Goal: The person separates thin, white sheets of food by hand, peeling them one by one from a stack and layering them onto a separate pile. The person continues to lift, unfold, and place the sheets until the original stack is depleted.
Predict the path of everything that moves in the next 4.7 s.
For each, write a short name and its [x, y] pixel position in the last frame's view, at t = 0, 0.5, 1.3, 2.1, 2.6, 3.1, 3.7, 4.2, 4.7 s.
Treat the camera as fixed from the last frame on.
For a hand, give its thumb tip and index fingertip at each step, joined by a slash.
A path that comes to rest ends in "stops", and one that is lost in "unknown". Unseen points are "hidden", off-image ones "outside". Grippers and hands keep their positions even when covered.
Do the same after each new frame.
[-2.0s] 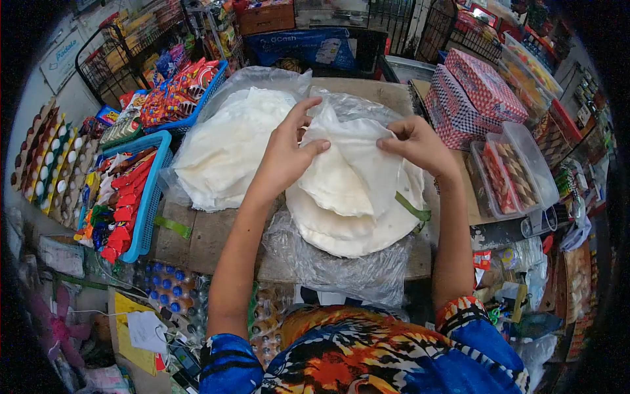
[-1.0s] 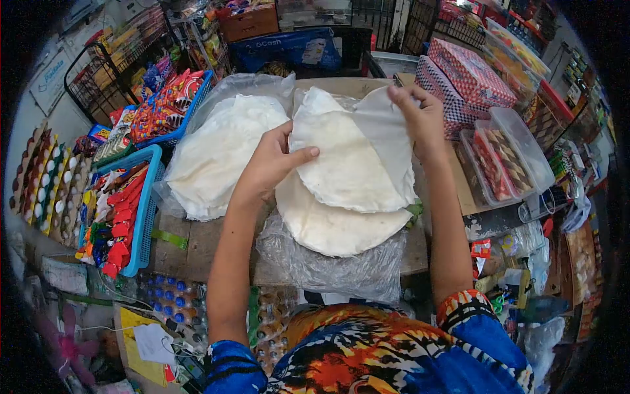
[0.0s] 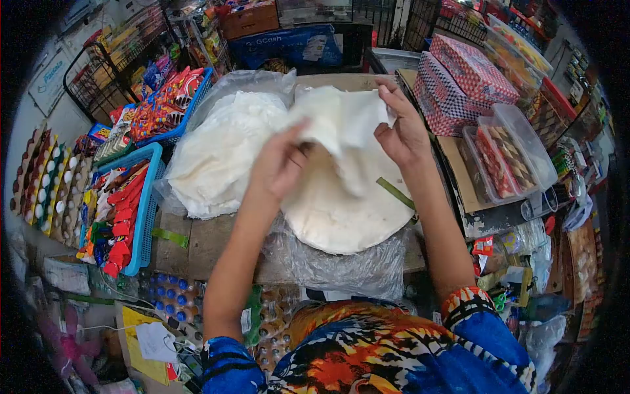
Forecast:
thin white wrapper sheets: [340, 128] [337, 134] [284, 129] [316, 141] [291, 167] [396, 219] [386, 218] [260, 293] [253, 317]
thin white wrapper sheet: hidden hidden hidden hidden [235, 126] [230, 158] [230, 158] [230, 158] hidden
thin white wrapper sheet: hidden hidden hidden hidden hidden [410, 151] [466, 134] [249, 89] [219, 151]
left hand: [304, 122]/[316, 119] [297, 113]/[337, 119] [243, 113]/[273, 105] [333, 130]/[322, 138] [189, 118]/[205, 109] [199, 119]/[219, 112] [343, 252]/[356, 205] [223, 306]/[226, 279] [235, 319]/[234, 291]
right hand: [383, 88]/[377, 82] [368, 96]/[361, 90] [347, 131]/[355, 94] [337, 143]/[335, 137] [350, 178]/[330, 165] [402, 110]/[392, 95] [467, 71]/[447, 57] [234, 49]/[238, 38] [208, 105]/[221, 93]

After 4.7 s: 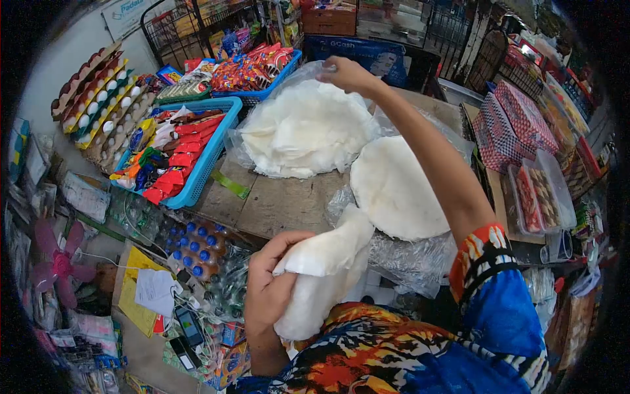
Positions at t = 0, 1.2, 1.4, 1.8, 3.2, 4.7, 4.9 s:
thin white wrapper sheets: [323, 266] [407, 165] [408, 173] [409, 174] [410, 162] [407, 176] [399, 178]
thin white wrapper sheet: [310, 120] [341, 113] stops
left hand: [302, 265]/[313, 236] [401, 140]/[403, 123] [406, 149]/[409, 132] [415, 147]/[409, 139] [396, 116]/[394, 121] [421, 145]/[409, 128] [410, 153]/[396, 136]
right hand: [312, 77]/[321, 73] [432, 133]/[428, 134] [423, 138]/[415, 142] [421, 138]/[414, 142] [425, 136]/[423, 140] [418, 135]/[417, 132] [410, 143]/[410, 140]

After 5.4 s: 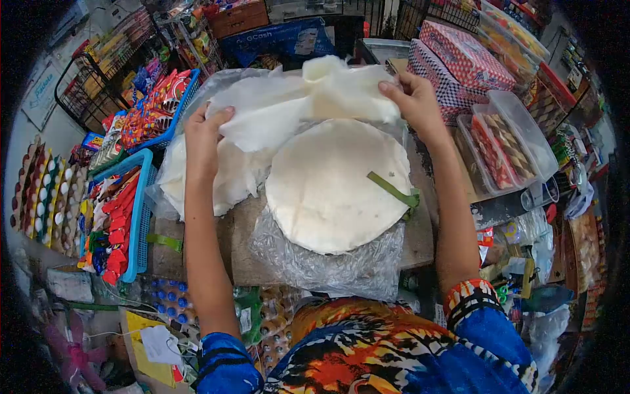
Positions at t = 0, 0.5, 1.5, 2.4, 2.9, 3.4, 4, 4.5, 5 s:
thin white wrapper sheets: [325, 94] [320, 160] [260, 120] [314, 135] [373, 129] [340, 142] [237, 114] [291, 171] [283, 207]
thin white wrapper sheet: hidden hidden hidden [242, 141] [203, 149] [210, 150] stops
left hand: [235, 109]/[230, 100] [276, 133]/[289, 115] [183, 108]/[181, 111] [217, 92]/[230, 96] [149, 139]/[155, 138] [296, 142]/[289, 105] [204, 105]/[206, 95] [286, 134]/[286, 127] [235, 158]/[238, 151]
right hand: [378, 88]/[380, 85] [351, 118]/[342, 103] [414, 69]/[403, 82] [325, 113]/[327, 111] [397, 71]/[390, 70] [341, 107]/[328, 115] [381, 72]/[371, 61] [307, 171]/[312, 151] [353, 147]/[344, 139]

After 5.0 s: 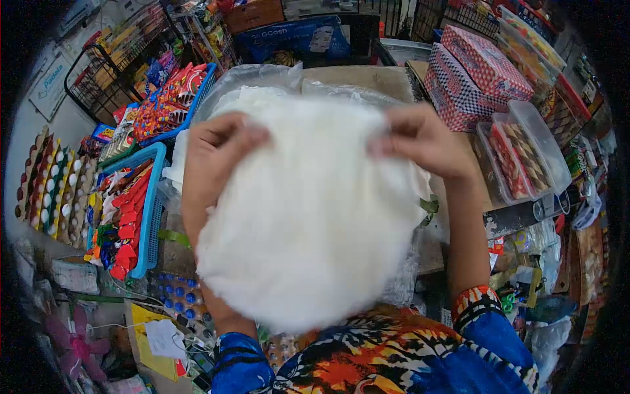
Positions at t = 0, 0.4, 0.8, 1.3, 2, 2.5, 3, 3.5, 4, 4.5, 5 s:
thin white wrapper sheets: [310, 212] [367, 150] [365, 157] [346, 144] [352, 159] stops
left hand: [262, 158]/[264, 151] [321, 140]/[319, 124] [351, 156]/[350, 145] [325, 132]/[328, 129] [335, 140]/[340, 128] [336, 138]/[339, 128] [334, 141]/[335, 134] [338, 140]/[340, 133] [337, 144]/[336, 136] [330, 142]/[326, 136] [335, 145]/[333, 138]
right hand: [383, 153]/[374, 144] [388, 102]/[384, 91] [372, 117]/[364, 105] [350, 140]/[353, 132] [349, 134]/[357, 132] [353, 132]/[353, 130] [350, 141]/[353, 138] [351, 140]/[353, 136] [351, 141]/[352, 136] [345, 140]/[353, 138] [349, 148]/[355, 148]

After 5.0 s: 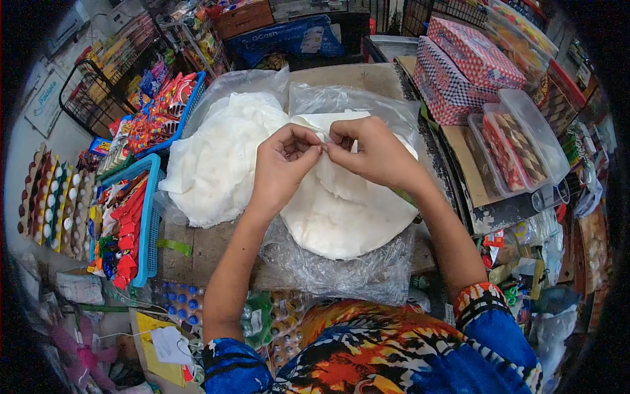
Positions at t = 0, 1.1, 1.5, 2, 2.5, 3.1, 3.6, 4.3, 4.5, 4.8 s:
thin white wrapper sheets: [337, 165] [332, 151] [334, 162] [340, 164] [334, 149] [332, 147] [327, 145] [322, 144] stops
left hand: [319, 148]/[316, 141] [306, 142]/[315, 137] [315, 152]/[323, 145] [324, 150]/[321, 142] [308, 154]/[319, 148] [308, 148]/[317, 134] [294, 153]/[311, 144] [304, 145]/[305, 123] [298, 144]/[303, 126] [291, 155]/[305, 156]
right hand: [333, 150]/[339, 149] [341, 137]/[351, 137] [331, 146]/[342, 144] [327, 150]/[343, 152] [335, 139]/[350, 144] [332, 148]/[341, 150] [347, 138]/[356, 141] [322, 152]/[334, 157] [328, 151]/[335, 153] [340, 148]/[347, 151]

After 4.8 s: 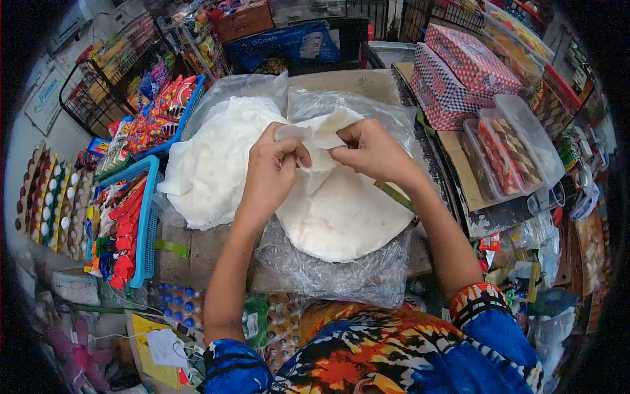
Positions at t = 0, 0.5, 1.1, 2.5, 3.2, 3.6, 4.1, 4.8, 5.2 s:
left hand: [290, 159]/[303, 160] [283, 153]/[298, 154] [297, 147]/[301, 134] [318, 156]/[304, 127] [313, 161]/[301, 128] [304, 158]/[300, 128] [298, 155]/[306, 141] [313, 155]/[302, 137] [310, 151]/[303, 139]
right hand: [338, 152]/[345, 155] [350, 139]/[363, 141] [331, 156]/[337, 153] [336, 144]/[337, 141] [334, 157]/[341, 155] [348, 146]/[359, 143] [356, 133]/[360, 133] [338, 154]/[349, 157] [323, 139]/[335, 156]

